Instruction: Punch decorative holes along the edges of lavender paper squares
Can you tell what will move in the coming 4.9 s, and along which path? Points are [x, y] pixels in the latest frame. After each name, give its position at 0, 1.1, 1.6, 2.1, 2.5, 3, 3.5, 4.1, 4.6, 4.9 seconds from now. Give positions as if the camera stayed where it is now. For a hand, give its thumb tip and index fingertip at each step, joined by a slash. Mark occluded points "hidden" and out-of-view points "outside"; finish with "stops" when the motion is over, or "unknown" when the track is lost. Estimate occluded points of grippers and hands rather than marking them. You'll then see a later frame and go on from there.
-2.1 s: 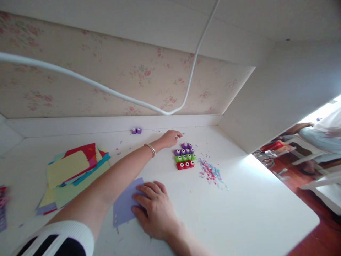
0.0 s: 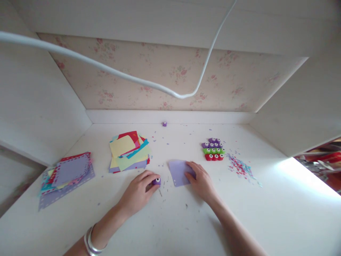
lavender paper square: [181, 172] [173, 174] [173, 174] [173, 174] [170, 175] [169, 176] stops
left hand: [158, 184]/[162, 178] [158, 185]/[159, 178] [159, 185]/[160, 179] [159, 185]/[160, 179] [160, 186]/[161, 178] [159, 186]/[163, 180] [160, 186]/[164, 181] [162, 180]/[163, 183] [162, 178]/[160, 185] [155, 181]/[154, 187]
right hand: [189, 173]/[186, 163] [181, 170]/[180, 166] [180, 171]/[179, 166] [181, 171]/[179, 166] [178, 174]/[177, 166] [173, 184]/[169, 178] stops

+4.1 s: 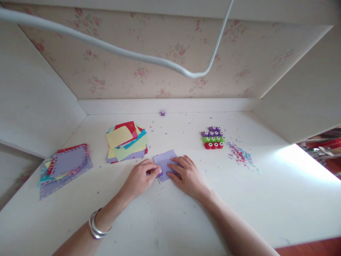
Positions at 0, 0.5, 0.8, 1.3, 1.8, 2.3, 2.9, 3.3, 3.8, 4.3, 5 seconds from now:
lavender paper square: [166, 165] [167, 166] [166, 166] [167, 167] [169, 165] [169, 165] [172, 164] [176, 165] [178, 163] [182, 165] [175, 161]
small purple craft punch: [159, 173] [160, 174] [152, 176] [151, 159] [202, 125] [209, 128] stops
small purple craft punch: [163, 113] [163, 113] [163, 113] [163, 113] [163, 113] [163, 113] [160, 125] [158, 134] [157, 167] [156, 166] [159, 167]
left hand: [159, 169]/[161, 172] [160, 168]/[158, 174] [153, 171]/[152, 176] [155, 161]/[157, 156] [202, 126]/[205, 125] [207, 125]/[211, 124] [167, 118]/[166, 116] [160, 135]/[157, 135] [159, 171]/[160, 164] [158, 169]/[159, 162] [159, 172]/[159, 164]
right hand: [170, 173]/[167, 167] [170, 175]/[168, 168] [170, 175]/[168, 168] [171, 174]/[169, 167] [171, 173]/[170, 166] [172, 172]/[171, 165] [176, 165]/[179, 152] [180, 164]/[186, 150] [185, 160]/[183, 156] [189, 159]/[188, 157] [182, 157]/[183, 156]

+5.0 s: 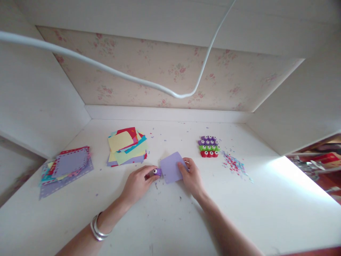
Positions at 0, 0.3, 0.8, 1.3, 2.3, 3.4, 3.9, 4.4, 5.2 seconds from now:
lavender paper square: [173, 167] [172, 167] [172, 168] [172, 168] [172, 169] [167, 173] stops
small purple craft punch: [157, 172] [158, 172] [157, 173] [157, 173] [157, 173] [159, 175] [159, 176] [160, 175] [143, 173]
left hand: [157, 177]/[158, 169] [158, 177]/[158, 169] [159, 178]/[158, 170] [159, 177]/[158, 170] [159, 178]/[159, 170] [157, 176]/[161, 173] [157, 173]/[160, 171] [160, 171]/[157, 176] [145, 172]/[144, 168]
right hand: [179, 163]/[180, 162] [179, 163]/[180, 162] [178, 164]/[179, 162] [178, 164]/[179, 162] [179, 164]/[179, 162] [171, 177]/[167, 170] stops

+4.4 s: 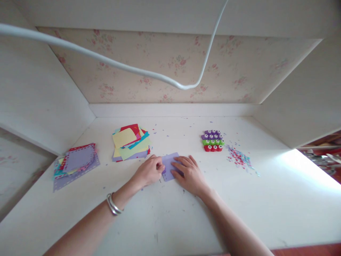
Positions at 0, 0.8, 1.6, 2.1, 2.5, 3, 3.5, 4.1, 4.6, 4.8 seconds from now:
small purple craft punch: [163, 170] [146, 168] [199, 130] [206, 131] [208, 129] hidden hidden hidden hidden hidden
cluster of purple, green and red craft punches: [213, 141] [213, 141] [213, 141] [213, 141] [213, 141] [213, 141] [213, 141] [213, 141] [211, 140] [203, 138]
left hand: [163, 166]/[161, 171] [149, 167]/[147, 163] [201, 132]/[202, 130] [204, 130]/[208, 130] [183, 140]/[187, 140] [147, 175]/[151, 175] [150, 172]/[153, 171] [202, 130]/[201, 128] [201, 128]/[204, 128] [194, 127]/[196, 126]
right hand: [174, 172]/[171, 165] [175, 172]/[172, 166] [175, 170]/[173, 164] [175, 169]/[173, 163] [176, 166]/[173, 161] [184, 158]/[180, 156] [186, 159]/[183, 156] [229, 129]/[224, 128] [220, 127]/[216, 128] [212, 125]/[208, 126]

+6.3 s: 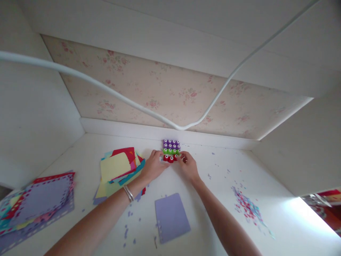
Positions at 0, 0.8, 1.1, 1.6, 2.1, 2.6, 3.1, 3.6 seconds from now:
left hand: [168, 163]/[165, 155] [167, 164]/[165, 159] [145, 228]/[144, 235] [137, 228]/[138, 231] [145, 221]/[145, 224] [147, 238]/[148, 243] [148, 236]/[150, 235] [148, 235]/[152, 231]
right hand: [178, 157]/[179, 153] [185, 160]/[184, 157] [197, 192]/[191, 200] [200, 231]/[191, 217] [203, 230]/[195, 227] [173, 229]/[189, 199] [175, 242]/[169, 230] outside/[166, 251]

